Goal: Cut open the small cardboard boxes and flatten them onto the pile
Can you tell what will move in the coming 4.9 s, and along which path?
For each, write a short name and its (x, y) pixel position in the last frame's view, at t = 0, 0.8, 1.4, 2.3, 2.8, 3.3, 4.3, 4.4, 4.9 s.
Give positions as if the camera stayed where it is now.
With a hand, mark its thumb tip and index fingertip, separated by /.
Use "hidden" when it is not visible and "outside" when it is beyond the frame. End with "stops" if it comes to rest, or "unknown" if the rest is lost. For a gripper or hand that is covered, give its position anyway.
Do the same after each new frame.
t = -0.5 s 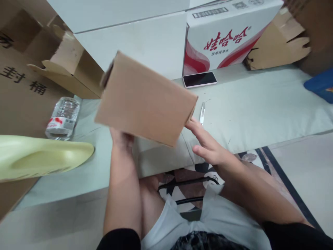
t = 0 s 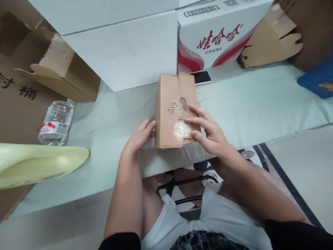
small taped brown cardboard box: (177, 111) (163, 119) (164, 119) (166, 117) (165, 117) (161, 115) (162, 102) (154, 99) (178, 102)
white utility knife: (195, 116) (196, 117) (233, 118) (210, 147) (208, 149) (249, 128) (212, 129) (212, 129) hidden
right hand: (191, 133)/(182, 122) (196, 128)/(192, 116) (215, 117)/(218, 115) (197, 143)/(198, 145) (198, 146)/(201, 148) (237, 116)/(237, 119) (188, 127)/(184, 116) (186, 127)/(184, 117) (193, 125)/(207, 97)

